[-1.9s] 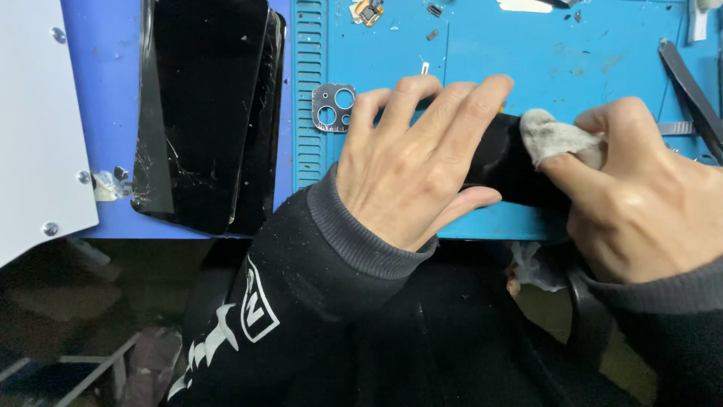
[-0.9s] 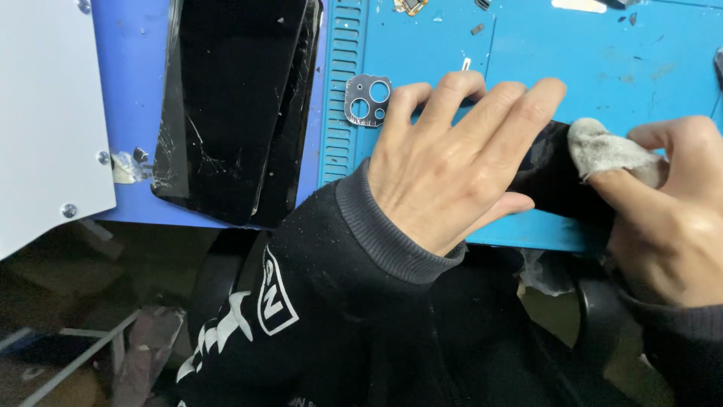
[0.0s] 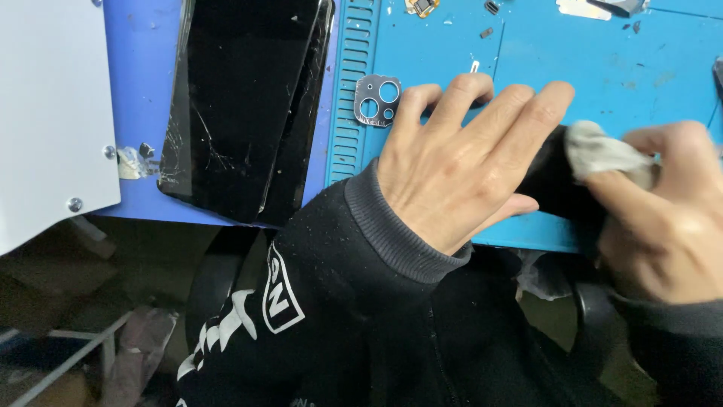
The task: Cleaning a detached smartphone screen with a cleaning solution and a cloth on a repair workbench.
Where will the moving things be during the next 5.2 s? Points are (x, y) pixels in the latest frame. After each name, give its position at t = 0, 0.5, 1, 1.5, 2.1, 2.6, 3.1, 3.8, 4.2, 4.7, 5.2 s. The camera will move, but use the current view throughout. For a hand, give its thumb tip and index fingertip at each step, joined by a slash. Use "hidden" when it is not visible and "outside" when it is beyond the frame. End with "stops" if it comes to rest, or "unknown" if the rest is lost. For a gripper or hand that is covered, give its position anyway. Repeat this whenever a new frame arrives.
detached black phone screen with orange flex tab: (556, 175) (551, 185) (564, 178) (570, 177) (566, 179) (552, 187) (546, 189) (548, 182) (564, 182) (570, 149) (543, 199)
white cleaning cloth: (603, 155) (565, 148) (614, 162) (688, 172) (599, 141) (581, 166) (575, 172) (581, 155) (600, 179) (574, 178) (566, 161)
left hand: (524, 204)/(567, 86) (526, 207)/(572, 87) (531, 209)/(566, 87) (526, 210)/(564, 94) (530, 214)/(575, 90) (531, 215)/(575, 88) (531, 211)/(579, 87) (535, 214)/(577, 90) (536, 210)/(586, 84) (534, 212)/(585, 81) (539, 218)/(590, 41)
right hand: (620, 197)/(593, 171) (592, 186)/(562, 162) (629, 197)/(589, 158) (671, 216)/(647, 187) (616, 186)/(599, 152) (597, 203)/(569, 178) (595, 208)/(566, 183) (602, 206)/(572, 173) (623, 229)/(584, 187) (602, 210)/(564, 183) (588, 195)/(559, 183)

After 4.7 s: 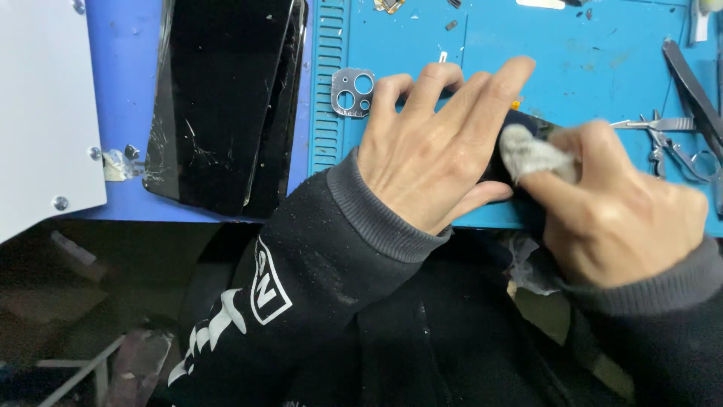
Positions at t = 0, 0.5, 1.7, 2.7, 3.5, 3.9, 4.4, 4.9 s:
detached black phone screen with orange flex tab: (524, 127) (503, 174) (529, 136) (541, 140) (546, 143) (529, 121) (549, 137) (551, 135)
white cleaning cloth: (534, 156) (526, 141) (520, 167) (513, 166) (508, 175) (518, 143) (511, 170) (509, 167)
left hand: (502, 192)/(525, 60) (507, 197)/(519, 21) (507, 189)/(522, 29) (484, 235)/(496, 85) (486, 225)/(505, 77) (486, 221)/(507, 65) (487, 223)/(515, 60) (491, 222)/(511, 44)
right hand: (562, 184)/(526, 162) (549, 172)/(522, 162) (546, 180)/(515, 165) (552, 189)/(515, 168) (541, 197)/(508, 179) (542, 185)/(512, 170) (544, 193)/(514, 177) (536, 191)/(508, 178)

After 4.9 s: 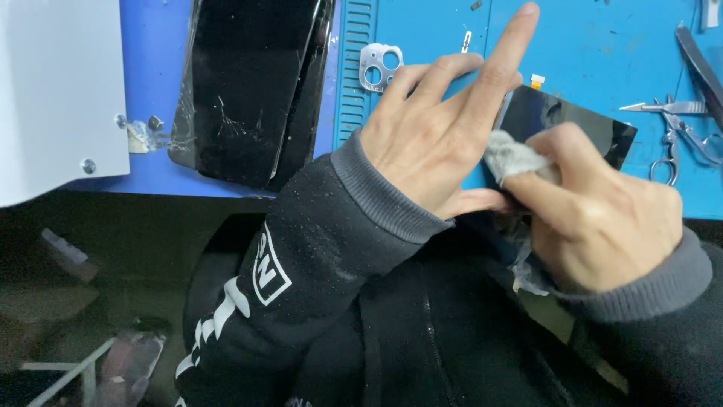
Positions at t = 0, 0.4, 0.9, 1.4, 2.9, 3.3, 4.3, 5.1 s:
detached black phone screen with orange flex tab: (558, 121) (553, 123) (518, 151) (512, 160) (572, 154) (578, 154) (576, 152) (639, 146)
white cleaning cloth: (516, 158) (516, 159) (537, 101) (534, 121) (522, 193) (589, 218) (616, 226) outside
left hand: (499, 211)/(521, 31) (495, 210)/(519, 42) (503, 215)/(520, 27) (502, 219)/(522, 43) (501, 226)/(532, 66) (511, 233)/(537, 86) (516, 222)/(536, 77) (552, 156)/(675, 50)
right hand: (543, 181)/(516, 169) (539, 184)/(513, 165) (554, 142)/(533, 130) (555, 170)/(531, 150) (556, 235)/(526, 211) (617, 273)/(585, 221) (631, 265)/(601, 228) (663, 188)/(717, 155)

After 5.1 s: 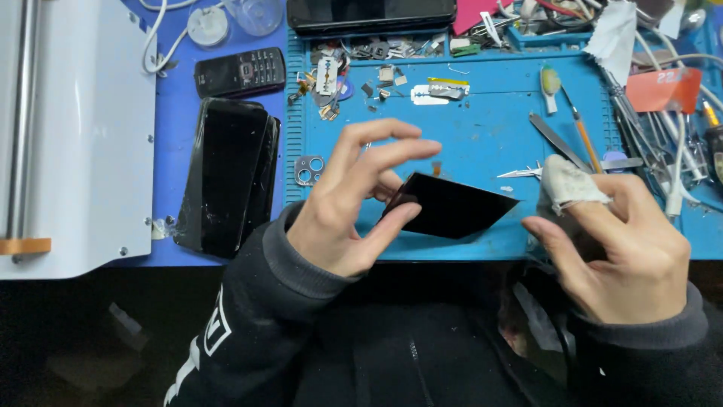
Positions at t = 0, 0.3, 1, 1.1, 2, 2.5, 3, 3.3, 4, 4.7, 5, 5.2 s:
detached black phone screen with orange flex tab: (450, 207) (416, 197) (462, 196) (475, 205) (425, 199) (412, 198) (425, 197) (433, 198) (425, 190) (396, 191) (424, 193) (421, 193)
white cleaning cloth: (571, 189) (509, 184) (535, 152) (548, 159) (500, 188) (446, 205) (503, 187) (546, 177) (504, 180) (436, 192) (502, 184) (492, 192)
left hand: (413, 217)/(432, 154) (442, 192)/(422, 136) (428, 214)/(437, 176) (433, 216)/(442, 189) (421, 203)/(407, 189) (418, 203)/(405, 190) (422, 204)/(405, 190) (426, 206)/(412, 190) (423, 196)/(418, 177) (414, 197)/(399, 177) (423, 201)/(406, 182) (420, 202)/(409, 177)
right hand: (530, 229)/(555, 202) (482, 222)/(502, 183) (501, 198)/(512, 161) (523, 205)/(530, 185) (503, 205)/(471, 177) (469, 211)/(445, 194) (503, 214)/(480, 193) (518, 202)/(510, 175) (500, 199)/(484, 172) (461, 217)/(431, 196) (500, 202)/(477, 177) (501, 215)/(464, 191)

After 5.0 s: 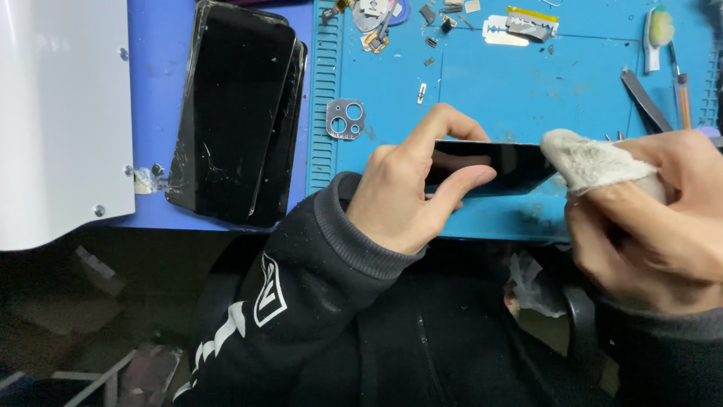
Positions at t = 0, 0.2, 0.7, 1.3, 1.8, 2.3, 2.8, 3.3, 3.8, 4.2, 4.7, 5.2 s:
detached black phone screen with orange flex tab: (493, 165) (492, 165) (467, 161) (459, 161) (482, 164) (474, 166) (459, 163) (483, 169) (487, 168) (490, 171) stops
white cleaning cloth: (596, 165) (574, 172) (521, 169) (514, 170) (540, 168) (535, 171) (517, 172) (558, 170) (558, 169) (555, 172) (585, 173) (592, 174)
right hand: (582, 185)/(567, 153) (576, 200)/(540, 167) (547, 184)/(515, 158) (538, 190)/(504, 160) (544, 186)/(504, 157) (530, 199)/(503, 173) (530, 192)/(498, 167) (540, 184)/(516, 159) (554, 193)/(529, 157) (540, 192)/(515, 166) (559, 197)/(546, 173) (562, 201)/(548, 182)

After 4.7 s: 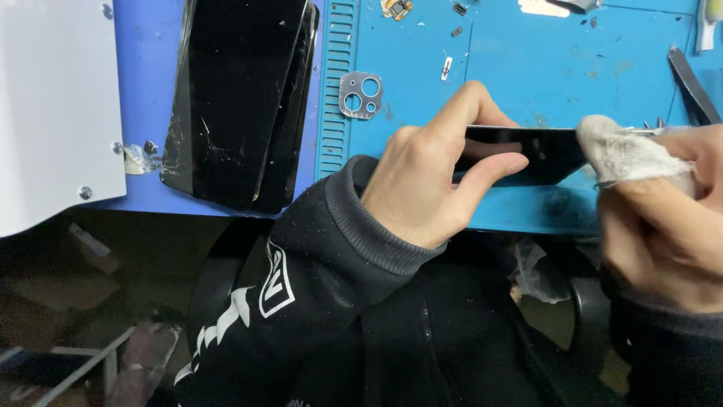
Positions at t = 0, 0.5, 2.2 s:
detached black phone screen with orange flex tab: (525, 153) (530, 153) (543, 156)
left hand: (519, 159)/(498, 126) (516, 165)/(495, 130) (500, 192)/(501, 145)

